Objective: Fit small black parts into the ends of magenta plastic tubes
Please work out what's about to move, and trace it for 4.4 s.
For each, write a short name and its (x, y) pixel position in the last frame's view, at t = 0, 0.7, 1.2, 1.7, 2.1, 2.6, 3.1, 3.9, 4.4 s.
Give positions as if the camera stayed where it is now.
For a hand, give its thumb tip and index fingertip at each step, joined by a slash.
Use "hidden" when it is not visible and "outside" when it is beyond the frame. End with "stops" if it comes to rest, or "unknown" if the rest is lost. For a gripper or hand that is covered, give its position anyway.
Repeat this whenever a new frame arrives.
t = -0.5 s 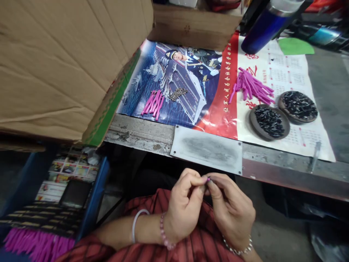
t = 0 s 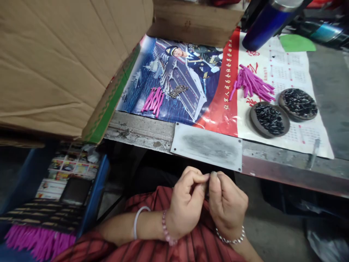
magenta plastic tube: (209, 177) (213, 182) (215, 180) (220, 187) (222, 191) (211, 184) (207, 176) (211, 176) (214, 179)
left hand: (203, 181)/(210, 185) (207, 187)/(213, 189) (207, 186)/(213, 187) (213, 191)/(219, 193) (215, 195)/(223, 196) (211, 185)/(210, 183) (210, 178)/(206, 177) (216, 178)/(209, 177) (215, 183)/(214, 185)
right hand: (211, 176)/(209, 191) (216, 177)/(210, 192) (212, 180)/(208, 196) (222, 187)/(214, 198) (222, 192)/(218, 195) (231, 191)/(225, 189) (215, 183)/(213, 181) (218, 179)/(216, 179) (215, 183)/(216, 184)

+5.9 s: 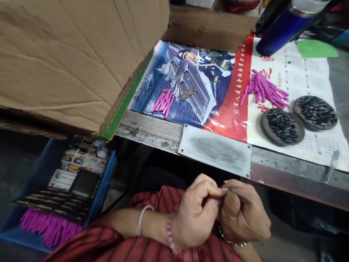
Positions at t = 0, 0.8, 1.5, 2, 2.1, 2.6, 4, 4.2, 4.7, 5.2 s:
magenta plastic tube: (225, 191) (225, 194) (230, 187) (229, 187) (228, 186) (226, 184) (215, 180) (214, 182) (217, 184) (220, 188)
left hand: (218, 196)/(224, 204) (222, 192)/(225, 195) (221, 189)/(224, 192) (220, 191)/(226, 193) (219, 189)/(224, 192) (218, 190)/(223, 193) (210, 187)/(216, 190) (208, 185)/(214, 187) (208, 187)/(213, 187) (210, 190)/(215, 192)
right hand: (228, 190)/(220, 194) (227, 178)/(259, 172) (244, 181)/(230, 198) (230, 189)/(227, 196) (231, 187)/(228, 195) (232, 186)/(225, 201) (224, 177)/(218, 195) (236, 175)/(219, 199) (211, 185)/(222, 178) (223, 183)/(235, 172)

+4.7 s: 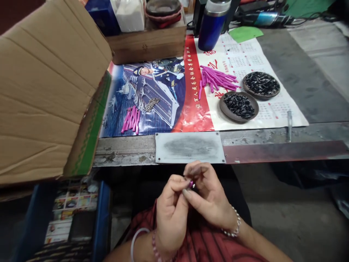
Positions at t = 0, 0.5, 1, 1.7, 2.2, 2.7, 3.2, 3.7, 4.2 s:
magenta plastic tube: (191, 184) (193, 187) (187, 186) (192, 188) (193, 189) (180, 193) (166, 188) (155, 161) (173, 170)
left hand: (186, 189)/(190, 188) (189, 192)/(192, 192) (183, 190)/(185, 190) (188, 192)/(191, 192) (189, 197)/(191, 197) (182, 198)/(181, 192) (164, 190)/(172, 185) (152, 165)/(159, 165) (171, 173)/(174, 174)
right hand: (185, 187)/(192, 177) (194, 182)/(199, 168) (203, 187)/(195, 194) (200, 197)/(196, 201) (192, 193)/(192, 199) (187, 196)/(186, 199) (179, 193)/(174, 188) (157, 162)/(156, 162) (179, 172)/(174, 171)

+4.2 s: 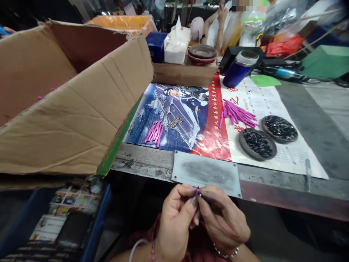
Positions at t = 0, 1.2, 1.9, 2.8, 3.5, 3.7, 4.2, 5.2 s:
magenta plastic tube: (197, 192) (204, 208) (203, 212) (203, 206) (203, 206) (201, 208) (203, 206) (181, 167)
left hand: (197, 196)/(196, 196) (202, 216)/(207, 220) (199, 218)/(205, 220) (197, 212)/(203, 213) (198, 215)/(203, 216) (199, 216)/(203, 218) (200, 213)/(204, 216) (173, 171)/(182, 173)
right hand: (201, 196)/(200, 194) (210, 208)/(204, 216) (203, 218)/(203, 223) (204, 213)/(203, 211) (207, 212)/(201, 210) (206, 209)/(200, 217) (209, 203)/(205, 214) (231, 203)/(234, 223)

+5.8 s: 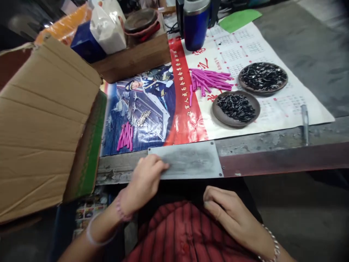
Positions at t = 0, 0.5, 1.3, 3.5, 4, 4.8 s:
magenta plastic tube: (165, 167) (182, 179) (173, 202) hidden hidden hidden
crumpled white tissue: (104, 199) (104, 199) (104, 199) (104, 199) (118, 206) (150, 222)
left hand: (164, 166)/(173, 168) (180, 182)/(182, 180) (172, 208)/(178, 204) (120, 145)/(124, 135) unknown
right hand: (203, 201)/(214, 217) (191, 194)/(192, 199) (174, 198)/(180, 214) unknown

